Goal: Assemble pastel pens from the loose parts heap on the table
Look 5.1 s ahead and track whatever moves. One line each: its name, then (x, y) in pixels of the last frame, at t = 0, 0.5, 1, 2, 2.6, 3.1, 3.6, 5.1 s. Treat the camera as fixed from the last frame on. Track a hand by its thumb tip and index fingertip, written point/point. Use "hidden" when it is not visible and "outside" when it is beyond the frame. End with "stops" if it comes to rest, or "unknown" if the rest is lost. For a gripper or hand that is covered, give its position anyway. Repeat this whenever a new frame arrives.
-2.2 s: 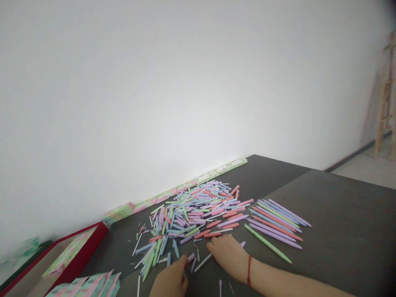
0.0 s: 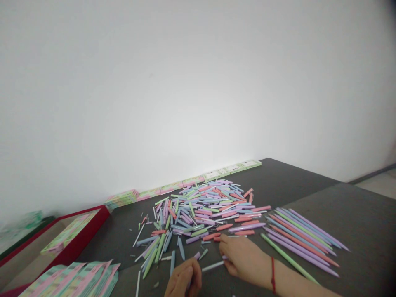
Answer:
purple pen front section: hidden (229, 266) (224, 249) (247, 290) (227, 240) (224, 245) (221, 253) (212, 276)
white ink refill: (213, 266) (211, 272) (212, 270) (209, 264) (208, 260) (209, 261) hidden hidden
right hand: (229, 262)/(223, 256) (233, 269)/(227, 268) (215, 248)/(215, 255) outside/(244, 286) (216, 238)/(224, 248) (212, 245)/(217, 252) (207, 252)/(212, 259) (212, 263)/(214, 273)

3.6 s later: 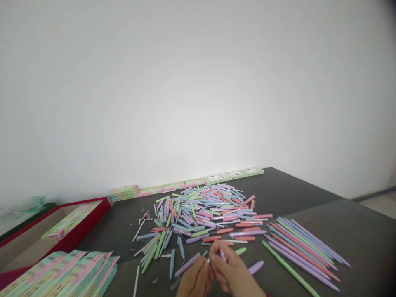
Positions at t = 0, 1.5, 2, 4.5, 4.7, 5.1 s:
purple pen front section: (223, 255) (211, 278) (217, 281) (207, 269) (210, 273) (211, 277)
right hand: (209, 251)/(213, 260) (212, 264)/(213, 274) (215, 285)/outside (215, 274)/(216, 277) (217, 271)/(219, 290) (217, 275)/(220, 287)

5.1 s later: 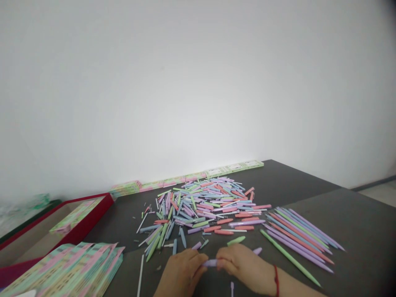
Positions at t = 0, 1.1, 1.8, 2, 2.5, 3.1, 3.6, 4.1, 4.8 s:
purple pen front section: (211, 263) (214, 250) (212, 254) (212, 250) (211, 245) (212, 236) (210, 243) (209, 249) (210, 251)
purple pen barrel: hidden hidden hidden (195, 259) (191, 252) (190, 238) (184, 241) stops
left hand: (203, 267)/(209, 264) (206, 259)/(206, 271) (205, 261)/(201, 268) (203, 264)/(203, 260) (199, 251)/(195, 242) (194, 241)/(190, 234) (189, 236)/(182, 233) (189, 237)/(183, 232) (196, 243)/(193, 238)
right hand: (217, 261)/(220, 272) (215, 246)/(210, 249) (218, 253)/(210, 253) (218, 247)/(210, 247) (221, 241)/(214, 239) (223, 235)/(216, 238) (216, 242)/(219, 248) (215, 252)/(219, 264) (214, 253)/(219, 267)

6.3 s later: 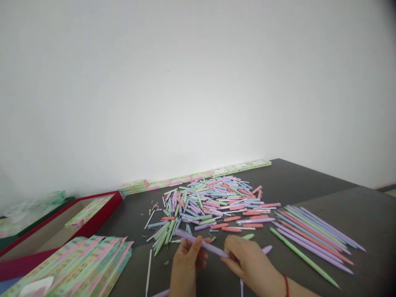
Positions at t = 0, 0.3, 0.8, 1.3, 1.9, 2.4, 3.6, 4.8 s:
right hand: (225, 261)/(231, 263) (223, 254)/(229, 261) (222, 249)/(227, 269) (222, 244)/(230, 270) (221, 244)/(228, 269) (221, 244)/(226, 269) (221, 255)/(229, 266) (221, 248)/(228, 278)

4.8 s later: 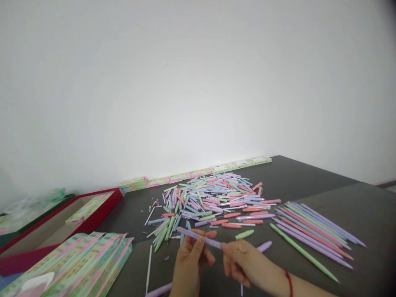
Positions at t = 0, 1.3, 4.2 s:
purple pen front section: (215, 244) (206, 276) (361, 235)
purple pen barrel: (192, 234) (182, 244) (330, 213)
left hand: (207, 237)/(204, 236) (179, 224)/(180, 245) (222, 260)/(225, 257)
right hand: (220, 244)/(228, 273) (218, 263)/(220, 273) (254, 214)/(253, 216)

